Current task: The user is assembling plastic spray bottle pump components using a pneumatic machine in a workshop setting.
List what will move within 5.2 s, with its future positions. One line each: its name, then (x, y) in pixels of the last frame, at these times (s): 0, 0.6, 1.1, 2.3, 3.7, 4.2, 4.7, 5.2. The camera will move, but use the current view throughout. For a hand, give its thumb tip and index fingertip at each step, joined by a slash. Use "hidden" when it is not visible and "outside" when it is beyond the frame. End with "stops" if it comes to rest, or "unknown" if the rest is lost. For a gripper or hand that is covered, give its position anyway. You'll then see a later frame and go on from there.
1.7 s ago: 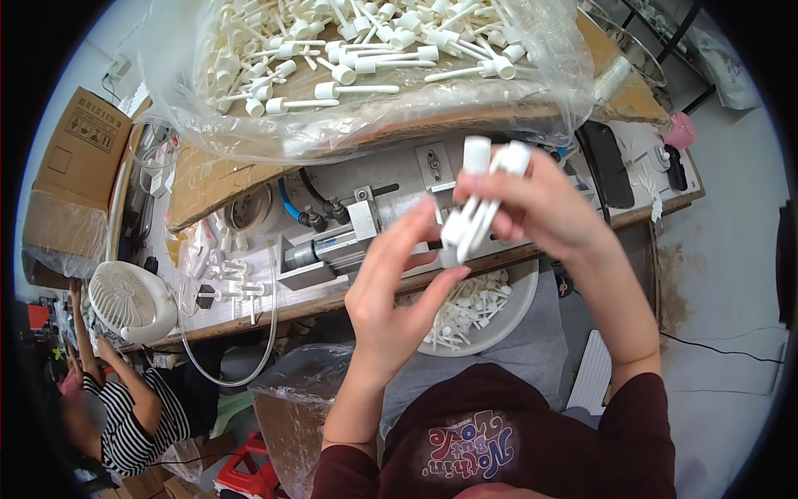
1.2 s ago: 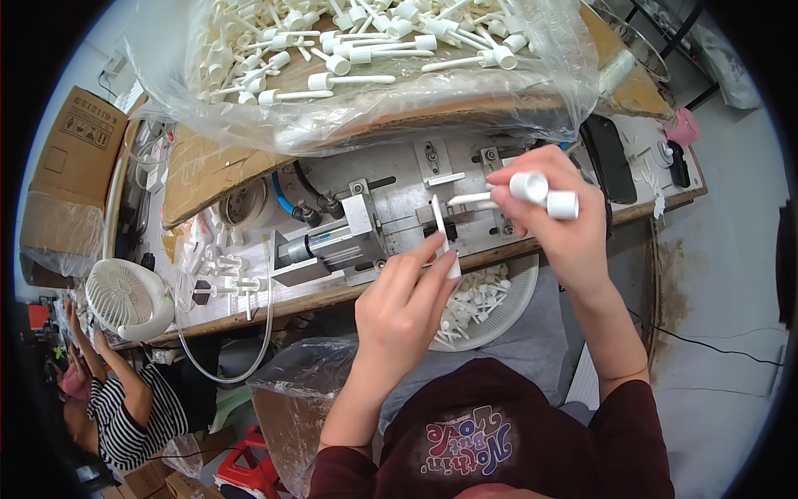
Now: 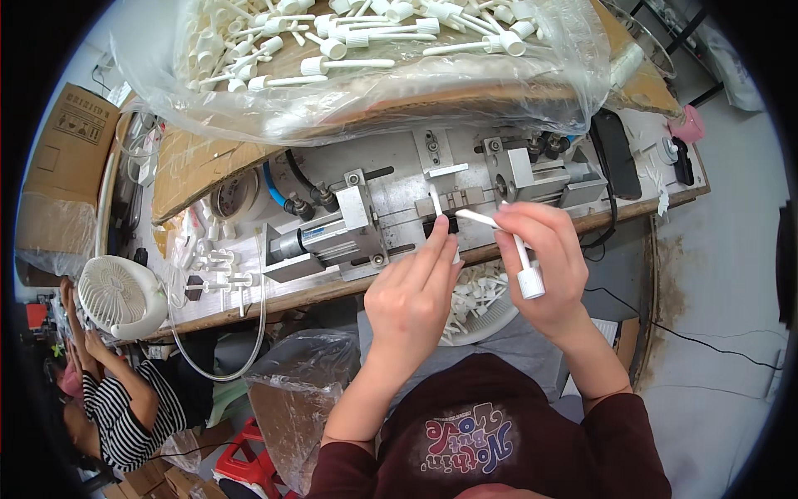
white plastic pump nozzle: (526, 266) (504, 262) (442, 215) hidden hidden hidden hidden hidden
white plastic pump nozzle: (489, 222) (482, 216) (524, 234) (454, 227) (441, 219) hidden hidden hidden
white plastic pump nozzle: (340, 65) (340, 65) (340, 65) (342, 63) (389, 197) (447, 194) (460, 168) (455, 168)
left hand: (455, 263)/(451, 240) (475, 289)/(466, 248) (457, 267)/(454, 241) (338, 63)/(318, 48) (403, 251)/(398, 203) (450, 266)/(450, 235) (471, 244)/(463, 233) (474, 230)/(463, 229)
right hand: (498, 235)/(503, 215) (505, 258)/(496, 223) (494, 255)/(528, 202) (462, 274)/(459, 250) (458, 237)/(453, 211) (414, 26)/(381, 8) (432, 17)/(428, 1) (446, 15)/outside

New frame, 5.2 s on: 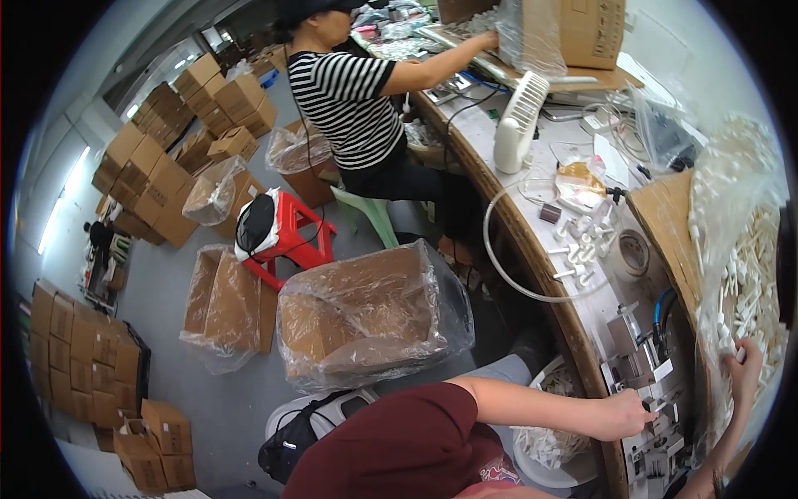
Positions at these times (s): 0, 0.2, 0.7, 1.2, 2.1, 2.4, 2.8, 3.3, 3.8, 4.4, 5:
white plastic pump nozzle: (655, 407) (645, 421) hidden hidden hidden hidden hidden hidden hidden hidden hidden
white plastic pump nozzle: hidden hidden hidden hidden (644, 476) (641, 475) (646, 472) (636, 455) (634, 482) (613, 478) (644, 413)
white plastic pump nozzle: hidden hidden hidden hidden (660, 473) (653, 479) (642, 485) (634, 468) (638, 491) (623, 482) (645, 478)
left hand: (619, 433)/(619, 426) (607, 449)/(611, 441) (541, 460)/(550, 453) (546, 448)/(563, 442) (612, 436)/(631, 427) (617, 427)/(633, 422) (617, 428)/(633, 421) (617, 459)/(641, 450) (615, 427)/(632, 425) (613, 444)/(635, 434) (614, 432)/(633, 427)
right hand: (734, 360)/(742, 349) (734, 356)/(740, 342) (747, 339)/(752, 329) (767, 351)/(764, 349) (656, 463)/(653, 453) (650, 470)/(654, 456) (649, 468)/(658, 452) (642, 453)/(649, 434) (636, 468)/(647, 462) (621, 467)/(646, 457) (635, 458)/(665, 461)

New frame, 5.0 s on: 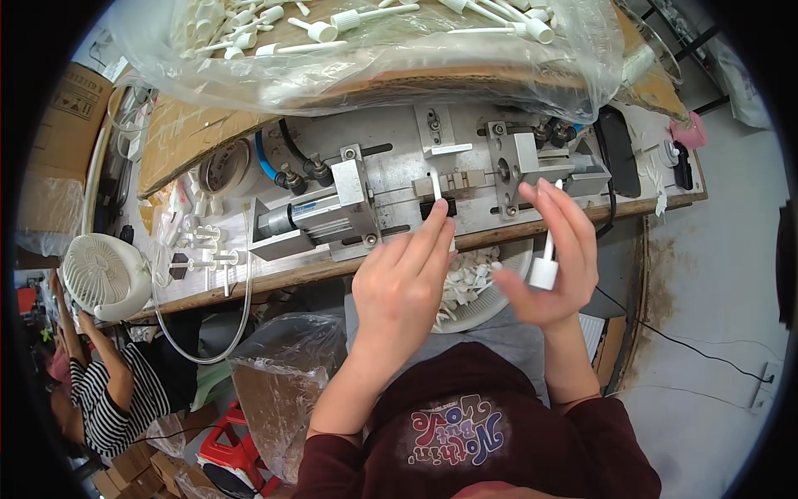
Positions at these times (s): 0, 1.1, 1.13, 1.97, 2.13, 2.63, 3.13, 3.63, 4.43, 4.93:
white plastic pump nozzle: (549, 243) (435, 189) (434, 187) (437, 199) (452, 296) (460, 316) hidden hidden hidden hidden
white plastic pump nozzle: hidden hidden hidden (423, 206) (432, 214) (438, 182) (480, 239) (391, 277) hidden hidden
left hand: (446, 255)/(450, 225) (350, 9)/outside (357, 20)/outside (430, 265)/(428, 223) (439, 262)/(439, 232) (443, 242)/(447, 217) (475, 287)/(475, 267) (427, 303)/(421, 293) (449, 283)/(436, 256) (452, 293)/(447, 271)
right hand: (498, 256)/(540, 191) (444, 251)/(445, 231) (444, 249)/(445, 229) (447, 257)/(448, 237) (456, 304)/(456, 284) (461, 326)/(462, 312) (465, 326)/(461, 310) (460, 320)/(451, 307) (446, 301)/(436, 276) (446, 282)/(440, 272)

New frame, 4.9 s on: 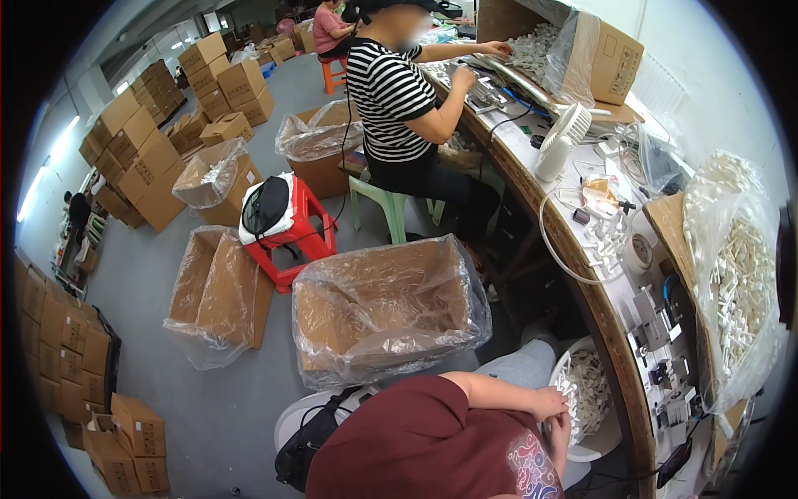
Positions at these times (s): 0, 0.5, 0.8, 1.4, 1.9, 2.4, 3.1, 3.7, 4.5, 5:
white plastic pump nozzle: hidden hidden hidden hidden hidden hidden (722, 310) (656, 376) (662, 370) hidden
white plastic pump nozzle: hidden hidden hidden hidden hidden hidden (733, 335) (712, 372) (683, 396) (659, 378)
white plastic pump nozzle: hidden hidden hidden hidden hidden hidden (725, 337) (712, 380) (688, 400) (677, 400)
left hand: (543, 421)/(559, 412) (547, 417)/(573, 406) (548, 418)/(576, 409) (550, 416)/(581, 401) (695, 341)/(714, 324) (715, 336)/(727, 328) (722, 312)/(725, 305) (637, 389)/(651, 384) (642, 386)/(653, 380) (644, 393)/(657, 381)
right hand: (549, 414)/(554, 407) (558, 414)/(566, 406) (565, 416)/(571, 410) (600, 411)/(605, 404) (700, 396)/(708, 388) (719, 355)/(730, 346) (725, 342)/(731, 332) (709, 376)/(718, 365) (676, 399)/(689, 388) (661, 400)/(677, 389)

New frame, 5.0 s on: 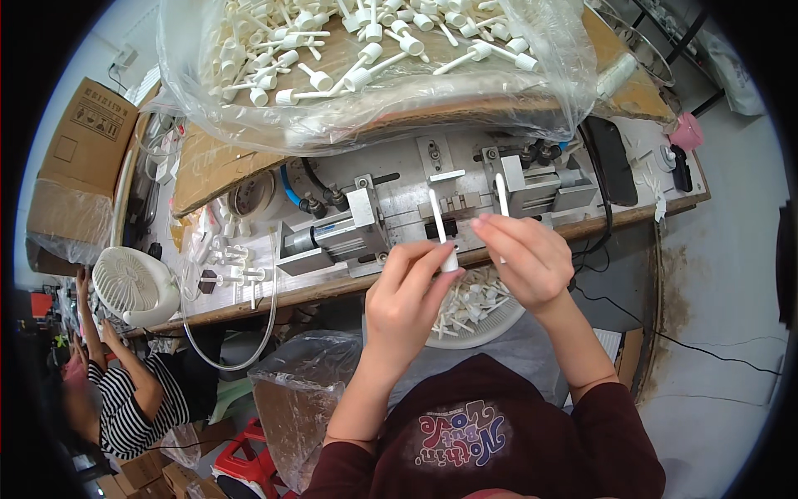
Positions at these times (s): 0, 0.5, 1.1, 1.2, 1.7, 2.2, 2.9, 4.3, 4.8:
white plastic pump nozzle: (443, 235) (436, 208) (441, 227) (445, 254) hidden hidden hidden hidden hidden
white plastic pump nozzle: (504, 212) (519, 217) (460, 226) (452, 230) (438, 205) (442, 209) hidden hidden hidden
white plastic pump nozzle: hidden hidden hidden hidden hidden hidden hidden (419, 121) (468, 286)
white plastic pump nozzle: hidden hidden hidden hidden hidden hidden hidden (486, 87) (514, 205)
white plastic pump nozzle: hidden hidden hidden hidden hidden hidden hidden (472, 147) (483, 252)
left hand: (457, 273)/(445, 247) (447, 259)/(447, 236) (450, 275)/(449, 253) (452, 297)/(453, 274) (488, 461)/(507, 421) outside outside (431, 284)/(413, 253) (460, 315)/(461, 279)
right hand: (485, 246)/(479, 218) (489, 254)/(506, 220) (473, 265)/(470, 241) (470, 268)/(464, 245) (460, 258)/(455, 245) (456, 255)/(452, 240) (441, 270)/(447, 248) (449, 111)/(432, 99) (498, 229)/(475, 225)

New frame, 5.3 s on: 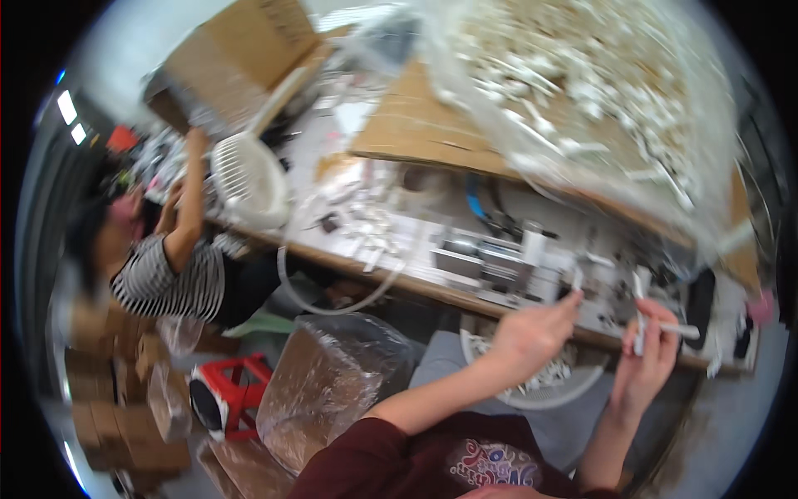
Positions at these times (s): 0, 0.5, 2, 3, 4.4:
white plastic pump nozzle: (641, 312) (637, 316) (642, 314) (633, 320) (571, 278)
white plastic pump nozzle: (671, 328) (667, 326) (666, 336) (658, 353) (616, 341)
right hand: (655, 322)/(649, 307) (653, 321)/(647, 306) (650, 328)/(654, 299) (639, 347)/(648, 319) (577, 367)/(603, 352)

